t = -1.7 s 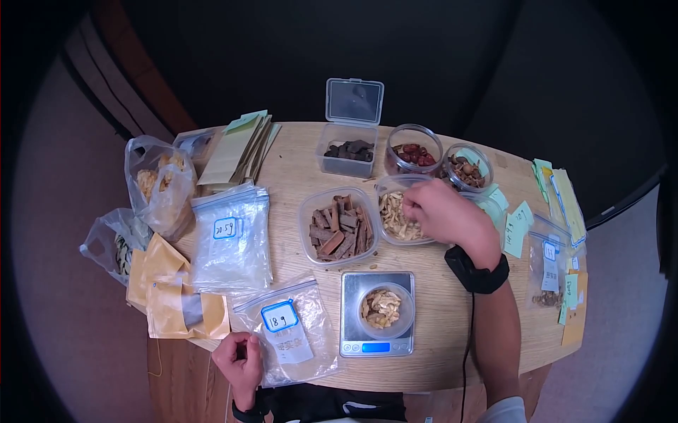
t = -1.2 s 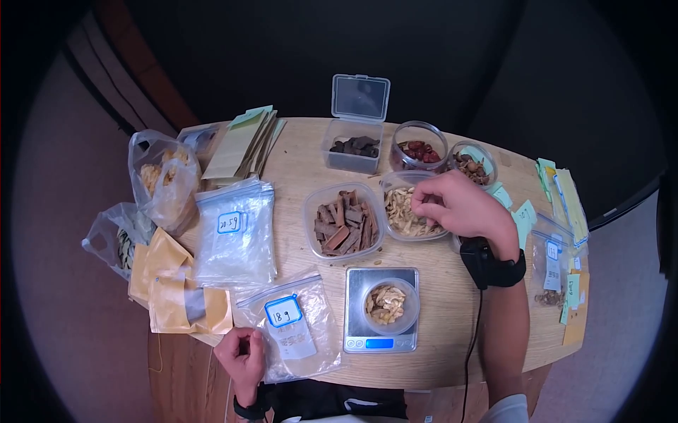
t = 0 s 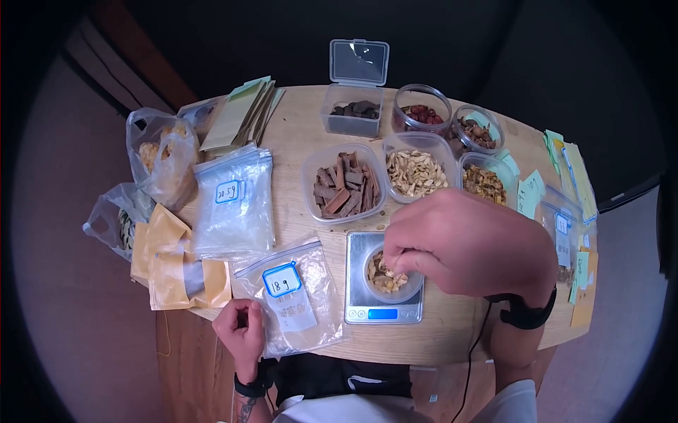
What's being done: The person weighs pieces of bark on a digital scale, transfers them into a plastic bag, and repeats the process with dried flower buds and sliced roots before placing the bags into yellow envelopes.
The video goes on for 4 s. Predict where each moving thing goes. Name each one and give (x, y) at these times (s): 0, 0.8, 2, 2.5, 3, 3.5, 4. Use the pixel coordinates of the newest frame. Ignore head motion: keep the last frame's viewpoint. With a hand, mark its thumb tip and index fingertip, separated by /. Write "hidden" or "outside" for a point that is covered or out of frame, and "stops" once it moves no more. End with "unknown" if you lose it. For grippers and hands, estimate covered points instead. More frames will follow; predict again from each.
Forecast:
right hand: (415, 255)/(423, 257) (407, 238)/(413, 237) (418, 178)/(411, 168) (422, 170)/(423, 171) (426, 164)/(422, 161) (430, 168)/(425, 166) (427, 170)/(423, 169)

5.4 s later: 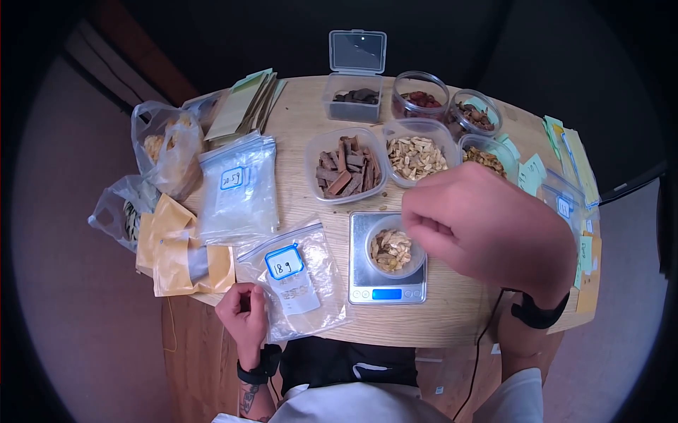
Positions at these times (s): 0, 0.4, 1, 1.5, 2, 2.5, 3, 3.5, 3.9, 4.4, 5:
right hand: (423, 225)/(425, 223) (435, 209)/(435, 203) (442, 160)/(433, 147) (407, 157)/(400, 147) (400, 155)/(396, 151) (417, 155)/(409, 153) (427, 151)/(422, 144) (403, 243)/(402, 233) (414, 161)/(415, 156) (416, 144)/(414, 144) (409, 159)/(409, 154)

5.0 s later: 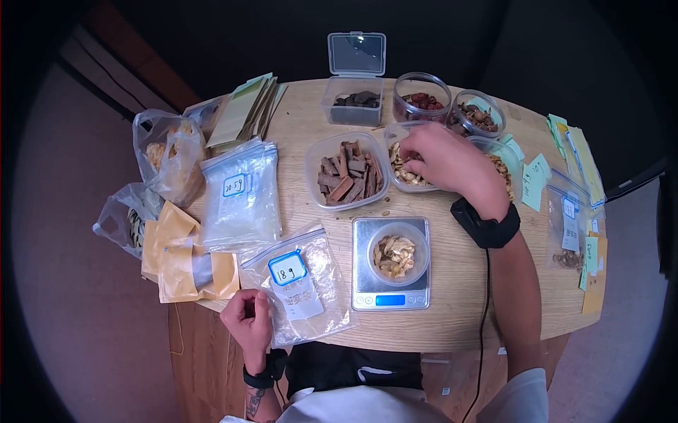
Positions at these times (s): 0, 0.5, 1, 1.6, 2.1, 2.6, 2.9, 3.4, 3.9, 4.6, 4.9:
right hand: (411, 163)/(412, 158) (418, 256)/(417, 257) (409, 255)/(406, 258) (415, 255)/(416, 257) (427, 146)/(430, 141) (438, 145)/(433, 139) (440, 139)/(437, 135) (436, 129)/(431, 118) (459, 129)/(456, 126) (452, 311)/(449, 306) (452, 317)/(449, 311)

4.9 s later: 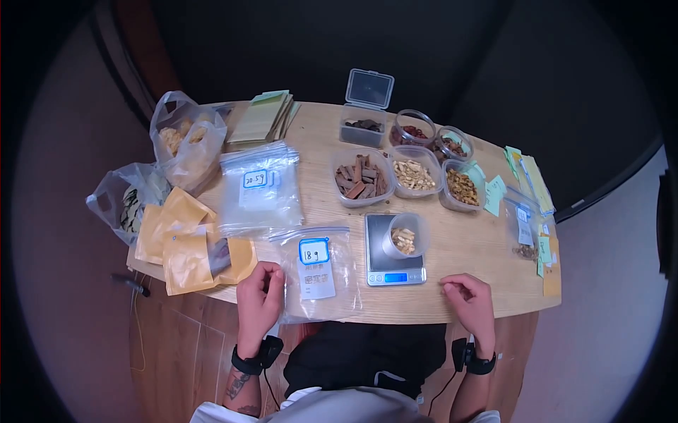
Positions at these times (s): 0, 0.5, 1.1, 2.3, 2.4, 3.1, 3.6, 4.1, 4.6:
clear zip bag labeled 18 g: (316, 273) (316, 273) (311, 295) (337, 325) (336, 324) (327, 305) (321, 300) (344, 281) (362, 277)
small clear plastic cup: (406, 236) (406, 236) (406, 236) (406, 236) (406, 236) (406, 236) (408, 236) (445, 237) (417, 261)
portion of pale sliced roots: (404, 240) (404, 240) (404, 240) (404, 240) (404, 240) (404, 240) (403, 240) (437, 242) (415, 263)
left hand: (281, 272)/(279, 273) (286, 279)/(281, 270) (286, 291)/(281, 287) (284, 255)/(356, 243) (275, 263)/(349, 242) (248, 258)/(321, 221) (263, 249)/(310, 225) (354, 306)/(314, 213) (401, 315)/(373, 219)
right hand: (448, 285)/(444, 282) (450, 285)/(447, 282) (357, 349)/(357, 318) (361, 353)/(362, 359) (362, 354)/(362, 361) (427, 282)/(440, 254) (399, 259)/(422, 208) (424, 271)/(449, 212) (415, 298)/(414, 229)

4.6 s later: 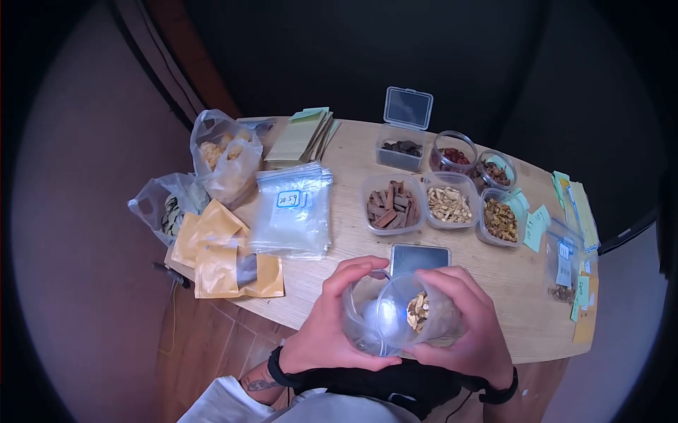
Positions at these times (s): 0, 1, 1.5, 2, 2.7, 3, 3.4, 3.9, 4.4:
clear zip bag labeled 18 g: (366, 315) (340, 354) (346, 323) (313, 307) (313, 296) (320, 354) (361, 369) (375, 371) (381, 365)
small clear plastic cup: (418, 311) (357, 327) (448, 307) (441, 272) (433, 272) stops
portion of pale sliced roots: (420, 311) (372, 314) (348, 315) (330, 310) hidden hidden hidden hidden hidden
left hand: (396, 359)/(372, 266) (383, 370)/(334, 287) (381, 358)/(311, 301) (338, 336)/(269, 278) (274, 295)/(276, 287) (342, 348)/(338, 335) (350, 363)/(345, 359) (370, 371)/(367, 365) (380, 365)/(376, 356)
right hand: (412, 346)/(419, 278) (379, 354)/(355, 296) (433, 360)/(461, 241) (436, 302)/(451, 273) (419, 325)/(431, 299) (359, 358)/(369, 344) (393, 382)/(393, 378) (393, 383)/(403, 382) (398, 372)/(402, 363)

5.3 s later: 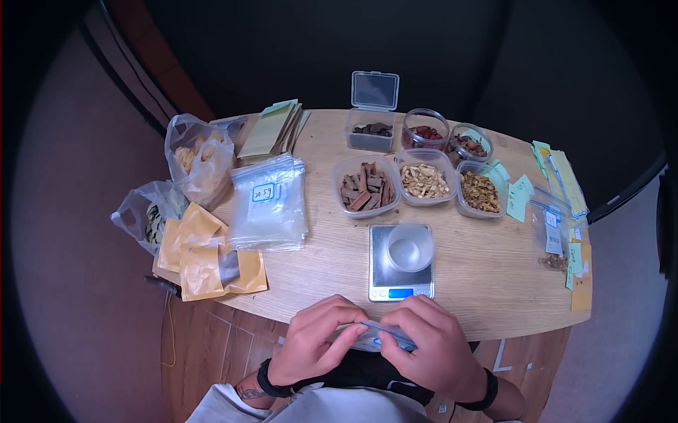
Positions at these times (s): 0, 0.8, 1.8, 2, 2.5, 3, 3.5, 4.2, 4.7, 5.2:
clear zip bag labeled 18 g: (373, 336) (380, 338) (390, 326) (394, 329) (399, 332) (394, 340) (391, 340) (401, 357) (406, 373) (429, 360)
left hand: (363, 326)/(361, 322) (372, 327)/(367, 320) (353, 319)/(348, 311) (364, 322)/(362, 316) (374, 323)/(374, 319) (371, 341)/(377, 334) (360, 371)/(369, 362) (353, 375)/(374, 370) (336, 397)/(361, 396) (402, 386)/(409, 379)
right hand: (384, 338)/(392, 329) (390, 335)/(396, 325) (447, 334)/(454, 333) (440, 340)/(448, 336) (431, 340)/(436, 338) (408, 345)/(415, 347) (409, 383)/(414, 380) (414, 392)/(424, 386) (423, 413)/(431, 404) (445, 400)/(452, 395)

